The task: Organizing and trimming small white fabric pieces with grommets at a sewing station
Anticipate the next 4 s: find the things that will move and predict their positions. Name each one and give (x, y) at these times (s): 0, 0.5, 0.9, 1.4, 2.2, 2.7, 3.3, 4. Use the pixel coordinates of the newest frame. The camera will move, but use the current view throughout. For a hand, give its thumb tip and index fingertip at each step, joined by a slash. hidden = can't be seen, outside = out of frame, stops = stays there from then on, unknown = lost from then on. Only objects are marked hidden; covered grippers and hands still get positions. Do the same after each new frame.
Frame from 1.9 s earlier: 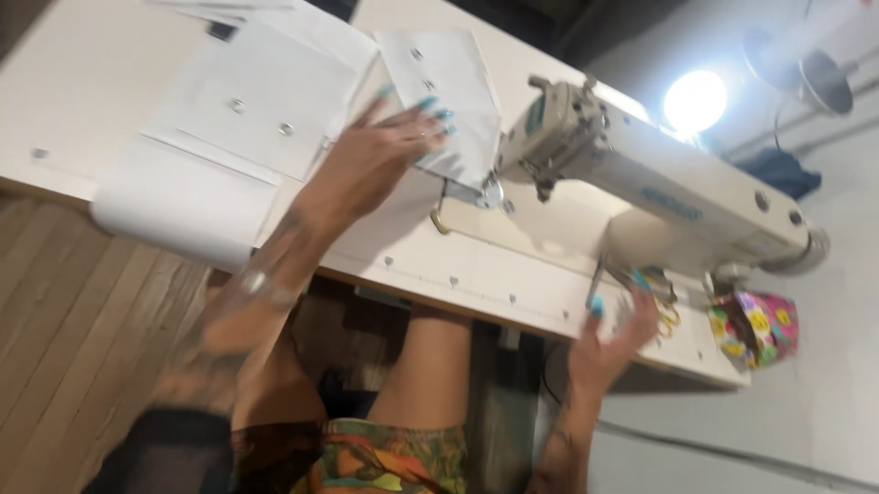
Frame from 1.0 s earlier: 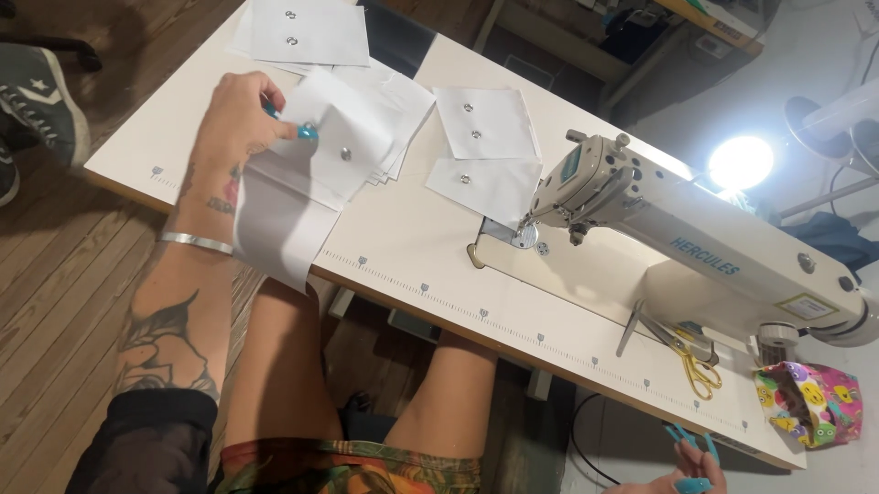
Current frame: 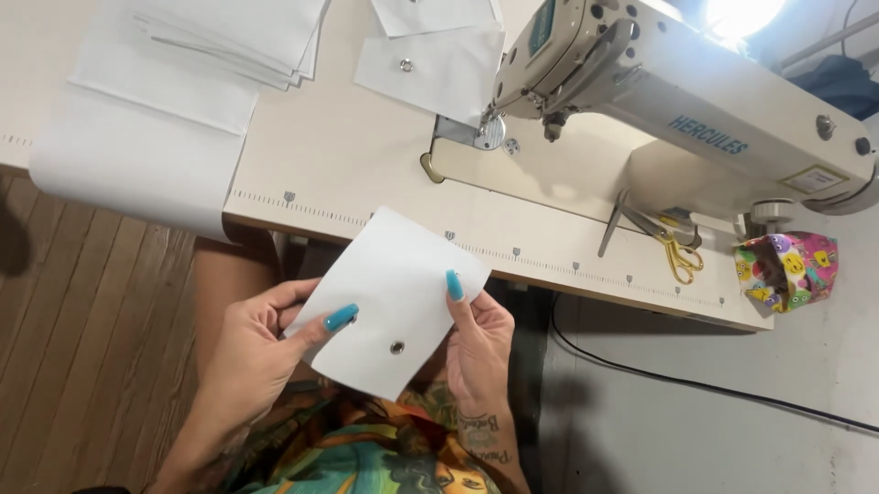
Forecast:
white fabric piece with two grommets: (391, 302) (414, 284) (452, 289) (409, 303) (444, 352) (444, 370) (415, 254) (438, 222)
left hand: (346, 316)/(344, 283) (425, 355)/(446, 334) (438, 412)/(415, 343) (367, 318)/(365, 283) (440, 309)/(444, 304) (423, 350)/(434, 330) (383, 187)/(398, 183) (442, 212)/(447, 168)
right hand: (454, 285)/(446, 261) (559, 350)/(489, 282) (491, 312)/(469, 288) (502, 301)/(561, 271) (482, 334)/(492, 309) (505, 365)/(516, 352) (470, 221)/(476, 188) (471, 212)/(464, 180)

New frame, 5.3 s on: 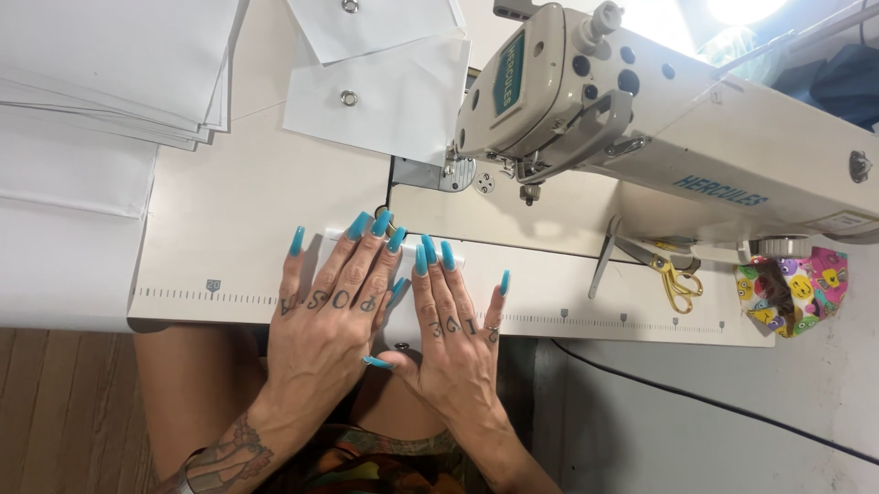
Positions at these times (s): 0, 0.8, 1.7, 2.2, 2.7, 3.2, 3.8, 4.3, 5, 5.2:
white fabric piece with two grommets: (391, 288) (390, 295) (392, 294) (386, 294) (386, 300) (385, 298) (384, 308) (378, 310) (380, 314) (379, 318)
left hand: (385, 298)/(395, 243) (387, 298)/(395, 243) (380, 297)/(391, 247) (372, 304)/(387, 244) (375, 303)/(381, 245) (382, 290)/(378, 240) (381, 307)/(377, 247) (372, 322)/(379, 282) (381, 312)/(374, 256) (381, 315)/(377, 258)
right hand: (376, 359)/(419, 270) (377, 354)/(413, 273) (378, 350)/(419, 266) (370, 328)/(413, 253) (370, 325)/(415, 254) (367, 326)/(413, 250) (370, 328)/(416, 253) (345, 339)/(401, 247) (358, 339)/(404, 254) (364, 335)/(409, 257)

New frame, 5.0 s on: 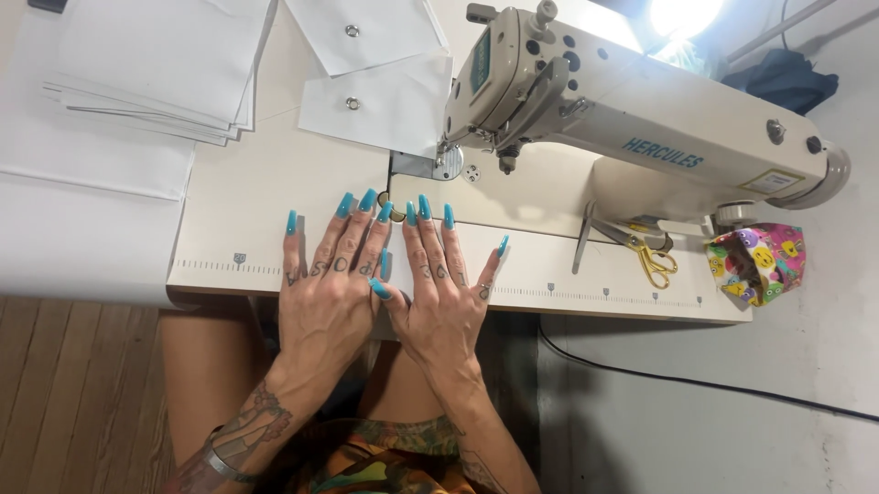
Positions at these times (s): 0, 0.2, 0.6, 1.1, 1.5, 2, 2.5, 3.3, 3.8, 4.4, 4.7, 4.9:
white fabric piece with two grommets: (389, 272) (388, 277) (378, 290) (377, 289) (363, 252) (365, 239) (369, 234) (369, 235) (374, 218) (369, 227) (365, 226) (355, 247)
left hand: (390, 271)/(382, 223) (389, 275)/(384, 226) (374, 273)/(355, 212) (393, 255)/(381, 201) (386, 242)/(420, 206) (410, 254)/(430, 231) (410, 252)/(434, 224) (426, 254)/(448, 216) (427, 246)/(447, 205) (421, 254)/(442, 220) (418, 253)/(430, 207) (405, 263)/(410, 208)
right hand: (371, 290)/(407, 222) (376, 287)/(412, 225) (405, 296)/(442, 239) (416, 323)/(452, 268) (392, 338)/(444, 292) (447, 324)/(445, 270) (442, 319)/(432, 271) (436, 319)/(429, 270) (440, 316)/(436, 259) (486, 286)/(459, 234) (450, 261)/(458, 198) (436, 272)/(462, 231)

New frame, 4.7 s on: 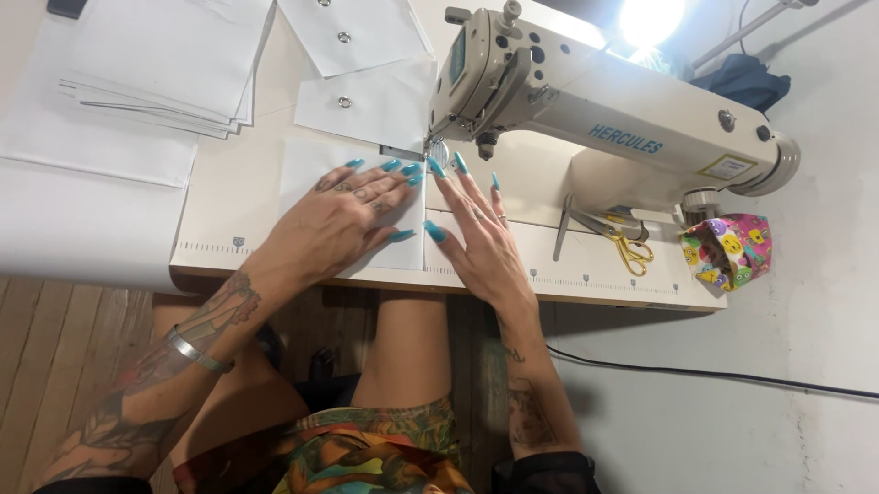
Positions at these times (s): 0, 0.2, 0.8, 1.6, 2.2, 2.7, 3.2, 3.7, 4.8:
white fabric piece with two grommets: (352, 204) (342, 223) (392, 284) (386, 351) (389, 372) (395, 398) (379, 396) (395, 419) (396, 381)
left hand: (401, 229)/(412, 188) (389, 238)/(392, 187) (378, 274)/(385, 246) (371, 351)/(383, 331) (364, 342)/(378, 357) (341, 353)/(350, 374) (333, 355)/(333, 368) (358, 376)/(360, 380) (337, 331)/(328, 360)
right hand: (430, 232)/(436, 175) (418, 245)/(442, 208) (422, 264)/(425, 260) (426, 334)/(427, 321) (436, 335)/(429, 335) (457, 353)/(458, 368) (447, 363)/(438, 366) (413, 384)/(415, 384) (471, 336)/(477, 363)

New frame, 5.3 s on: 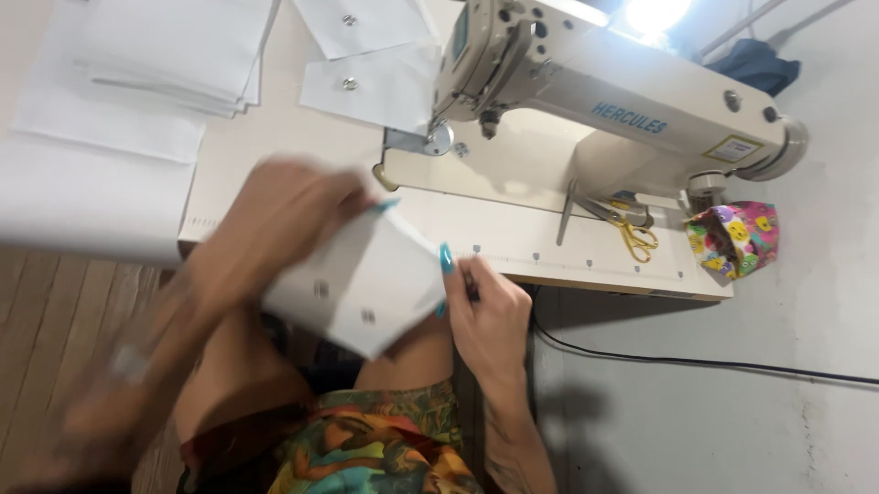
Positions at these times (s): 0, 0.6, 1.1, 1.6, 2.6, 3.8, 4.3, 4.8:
white fabric piece with two grommets: (360, 277) (363, 223) (367, 222) (355, 200) (357, 181) (361, 164) stops
left hand: (360, 207)/(348, 208) (416, 160)/(442, 148) (410, 212)/(432, 179) (395, 195)/(429, 183) (411, 187)/(433, 170) (410, 170)/(433, 159) (401, 177)/(431, 157) (404, 179)/(435, 159)
right hand: (450, 265)/(453, 287) (443, 234)/(448, 247) (429, 234)/(434, 208) (387, 256)/(416, 219) (387, 248)/(415, 208) (383, 249)/(405, 205) (386, 248)/(408, 202) (390, 247)/(410, 202)

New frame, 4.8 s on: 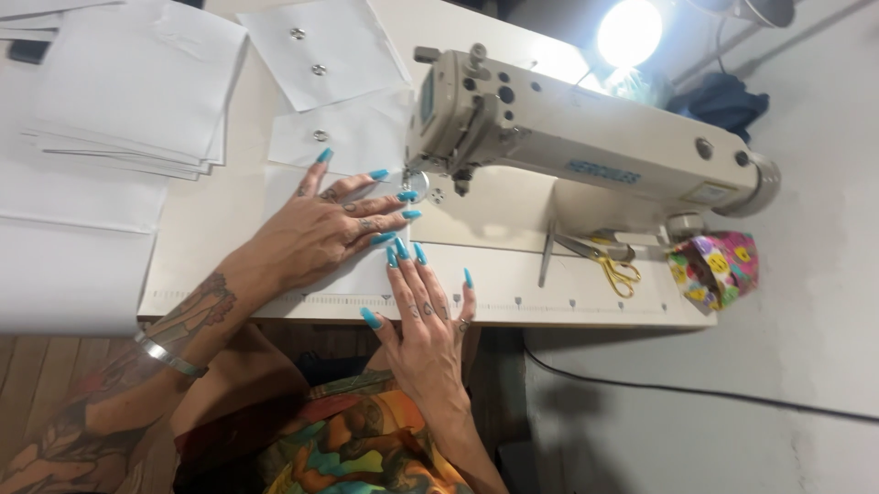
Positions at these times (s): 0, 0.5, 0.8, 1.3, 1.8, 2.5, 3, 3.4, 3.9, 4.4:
white fabric piece with two grommets: (335, 233) (334, 238) (330, 243) (328, 255) (330, 248) stops
left hand: (383, 240)/(414, 216) (388, 241)/(412, 225) (387, 248)/(412, 229) (387, 270)/(405, 250) (387, 254)/(403, 241) (385, 255)/(402, 239) stops
right hand: (371, 313)/(390, 264) (359, 337)/(390, 290) (366, 340)/(395, 298) (354, 353)/(391, 303) (353, 354)/(393, 300) (353, 358)/(395, 302) (351, 354)/(393, 301) stops

